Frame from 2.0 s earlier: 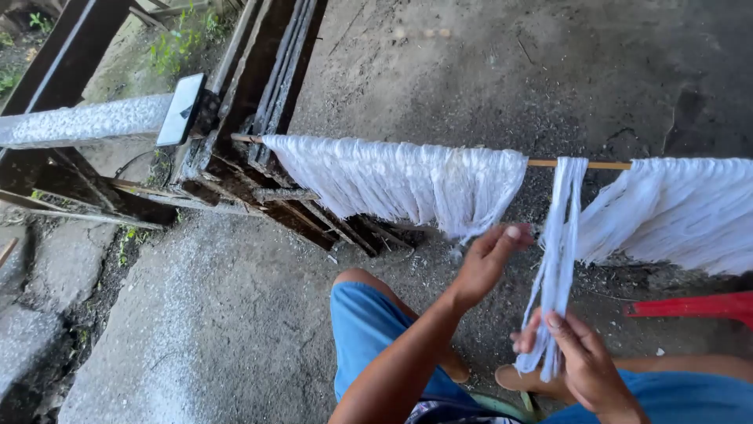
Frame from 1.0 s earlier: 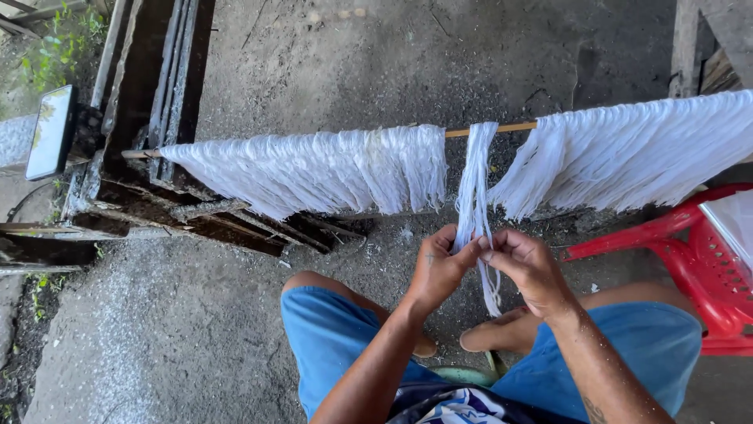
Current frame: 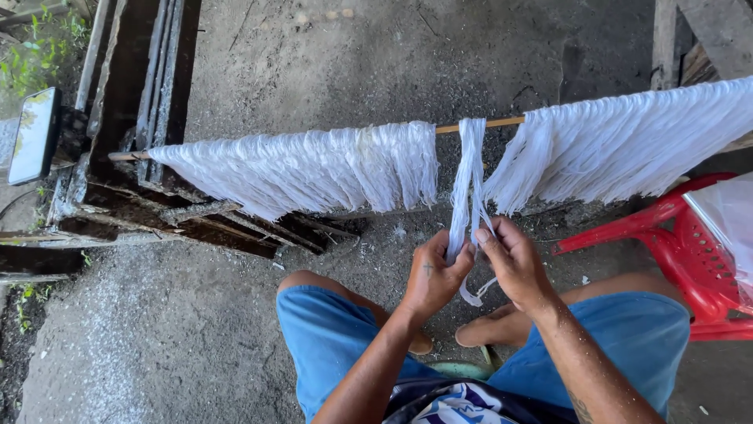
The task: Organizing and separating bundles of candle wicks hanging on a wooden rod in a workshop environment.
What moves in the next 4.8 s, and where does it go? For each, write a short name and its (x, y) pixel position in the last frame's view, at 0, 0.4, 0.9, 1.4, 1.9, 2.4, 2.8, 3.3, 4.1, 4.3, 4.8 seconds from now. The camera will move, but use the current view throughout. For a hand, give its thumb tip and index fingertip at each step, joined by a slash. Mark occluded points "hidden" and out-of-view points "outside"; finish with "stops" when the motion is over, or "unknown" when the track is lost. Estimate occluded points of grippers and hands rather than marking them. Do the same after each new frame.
left hand: (472, 246)/(467, 255) (442, 238)/(446, 237) (453, 249)/(457, 256) (466, 242)/(465, 241) (471, 224)/(467, 235) (434, 216)/(447, 227) (462, 257)/(468, 256) (476, 283)/(471, 280) (464, 283)/(458, 281) (462, 280)/(456, 278) (467, 267)/(459, 277)
right hand: (480, 233)/(478, 242) (522, 224)/(518, 229) (479, 239)/(465, 224) (476, 237)/(473, 234) (474, 238)/(472, 234) (497, 223)/(498, 222) (490, 243)/(487, 239) (478, 270)/(476, 242) (490, 260)/(480, 251) (488, 245)/(478, 241) (498, 242)/(495, 239)

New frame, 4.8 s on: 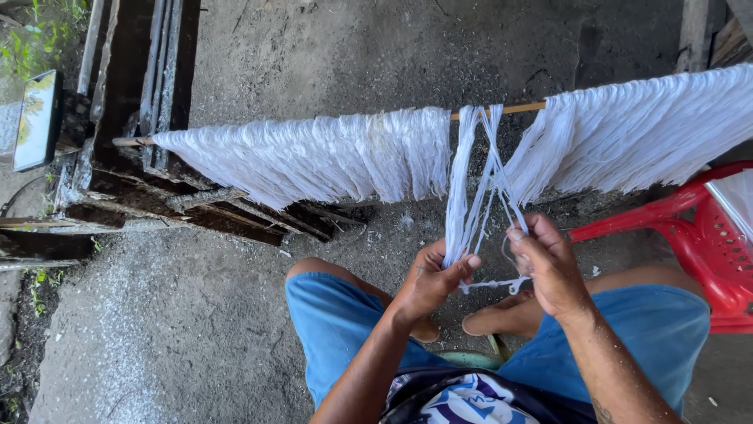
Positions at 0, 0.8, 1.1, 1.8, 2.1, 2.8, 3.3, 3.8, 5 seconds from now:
left hand: (480, 258)/(471, 268) (483, 268)/(473, 276) (480, 246)/(470, 235) (466, 257)/(465, 261) (474, 258)/(476, 267) (457, 259)/(454, 263) (457, 263)/(455, 262) (465, 271)/(461, 274) (480, 290)/(472, 281)
right hand: (512, 233)/(509, 230) (483, 205)/(474, 220) (471, 220)/(470, 222) (477, 243)/(476, 251) (486, 249)/(481, 260) (520, 227)/(519, 229) (478, 238)/(478, 240) (464, 252)/(459, 251) (460, 231)/(456, 221)

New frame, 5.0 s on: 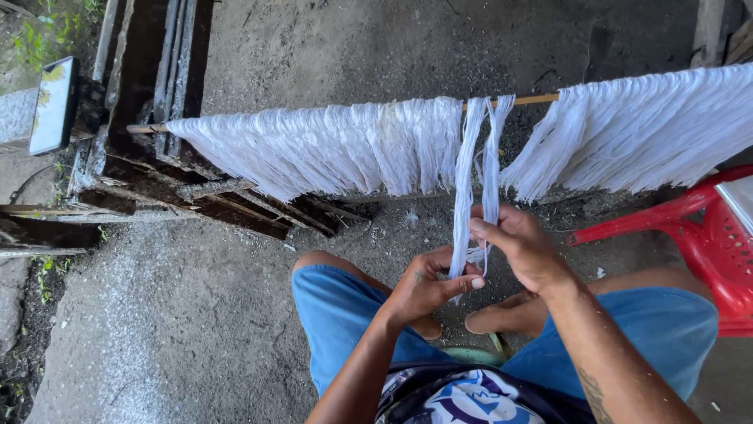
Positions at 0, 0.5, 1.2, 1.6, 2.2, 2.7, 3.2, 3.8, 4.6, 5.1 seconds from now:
thin bundle of white candle wicks: (475, 191) (474, 188) (480, 187) (474, 185) (467, 187) (468, 182) (471, 182) (465, 181) (471, 176) (472, 172)
left hand: (487, 283)/(479, 274) (448, 231)/(449, 232) (487, 225)/(479, 219) (454, 211)/(459, 212) (456, 218)/(455, 223) (445, 216)/(449, 220) (475, 228)/(468, 221) (462, 250)/(458, 254) (452, 212)/(449, 212) (447, 190)/(453, 196)
right hand: (468, 224)/(464, 215) (499, 222)/(493, 218) (473, 232)/(474, 225) (496, 215)/(498, 212) (458, 224)/(455, 220) (479, 208)/(475, 204) (463, 218)/(463, 204) (477, 211)/(466, 203) (474, 207)/(474, 203) (488, 205)/(495, 196)

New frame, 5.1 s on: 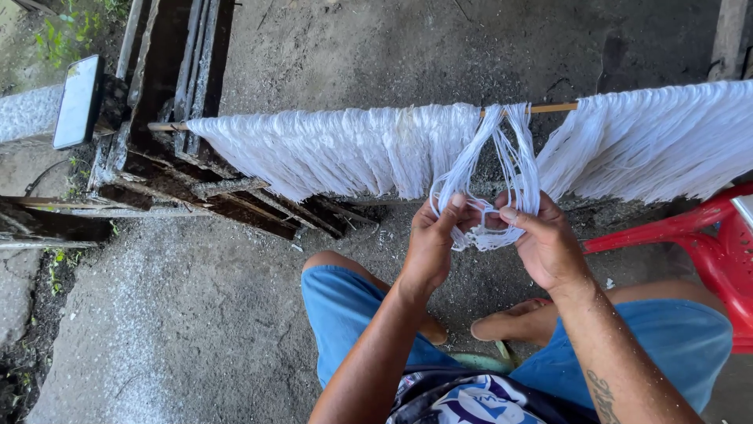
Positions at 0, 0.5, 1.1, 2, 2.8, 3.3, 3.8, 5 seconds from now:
thin bundle of white candle wicks: (488, 179) (487, 189) (480, 194) (487, 191) (487, 195) (490, 191) stops
left hand: (463, 195)/(469, 202) (467, 221)/(473, 221) (455, 240)/(463, 228) (473, 249)/(466, 248) (455, 245)/(455, 245) (471, 250)/(459, 248) (467, 248)/(462, 252) (463, 271)/(456, 275)
right hand: (504, 212)/(510, 204) (506, 218)/(485, 217) (460, 207)/(470, 189) (480, 225)/(470, 225) (495, 230)/(483, 230) (478, 238)/(475, 235) (482, 242)/(481, 236) (509, 227)/(517, 231)

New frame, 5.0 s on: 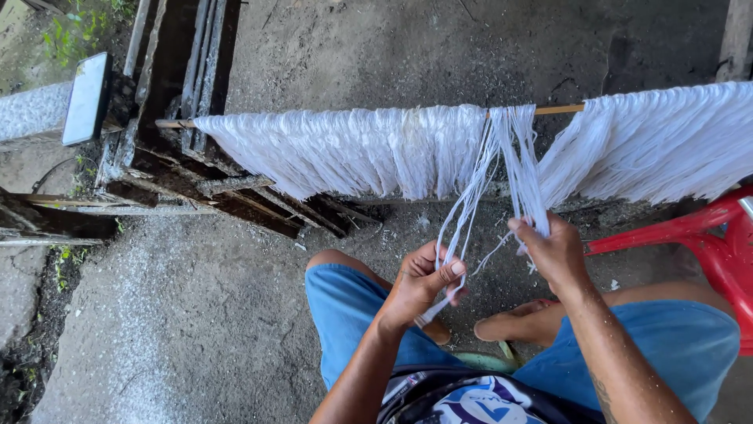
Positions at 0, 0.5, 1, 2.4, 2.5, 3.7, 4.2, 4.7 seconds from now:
thin bundle of white candle wicks: (500, 188) (502, 188) (507, 190) (500, 192) (500, 189) (526, 195) (466, 144) (470, 144)
left hand: (468, 269)/(461, 272) (472, 250)/(466, 248) (453, 256)/(448, 255) (477, 262)/(473, 267) (483, 263)/(478, 266) (492, 291)/(490, 301) (440, 161)/(436, 155) (466, 123)/(467, 102)
right hand: (513, 225)/(522, 229) (474, 242)/(475, 242) (503, 227)/(503, 228) (485, 237)/(475, 237) (471, 242)/(466, 241) (507, 240)/(510, 258) (587, 247)/(599, 235) (509, 122)/(510, 123)

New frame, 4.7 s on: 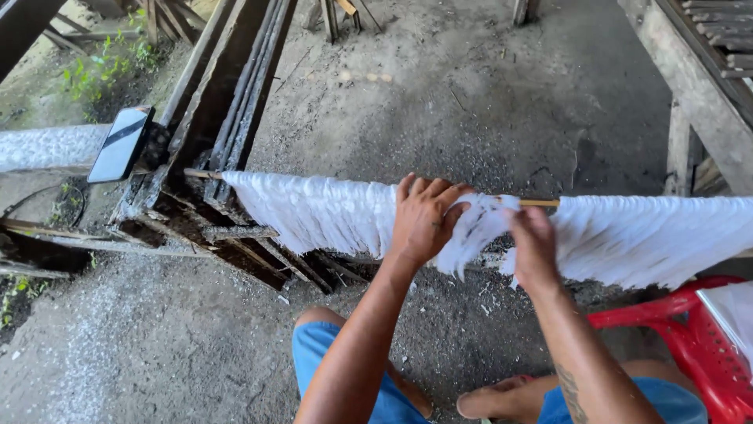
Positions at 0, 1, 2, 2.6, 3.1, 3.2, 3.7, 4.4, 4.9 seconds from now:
thin bundle of white candle wicks: (473, 224) (460, 242) (475, 226) stops
thicker bundle of white candle wicks: (551, 236) (514, 259) (517, 265) (523, 265) (495, 267) (499, 267) (509, 267) (511, 260) (490, 263)
left hand: (469, 206)/(470, 188) (498, 246)/(498, 215) (526, 287)/(522, 285) (533, 302)/(524, 297) (493, 294)/(491, 287) (498, 297)/(496, 293) (531, 301)/(526, 301) (527, 300)/(513, 299) (494, 284)/(496, 290)
right hand: (503, 207)/(504, 208) (500, 285)/(491, 288) (525, 281)/(515, 272) (535, 288)/(538, 291) (551, 287)/(544, 284) (531, 308)/(518, 308) (493, 338)/(487, 348) (511, 282)/(524, 293) (544, 280)/(526, 278)

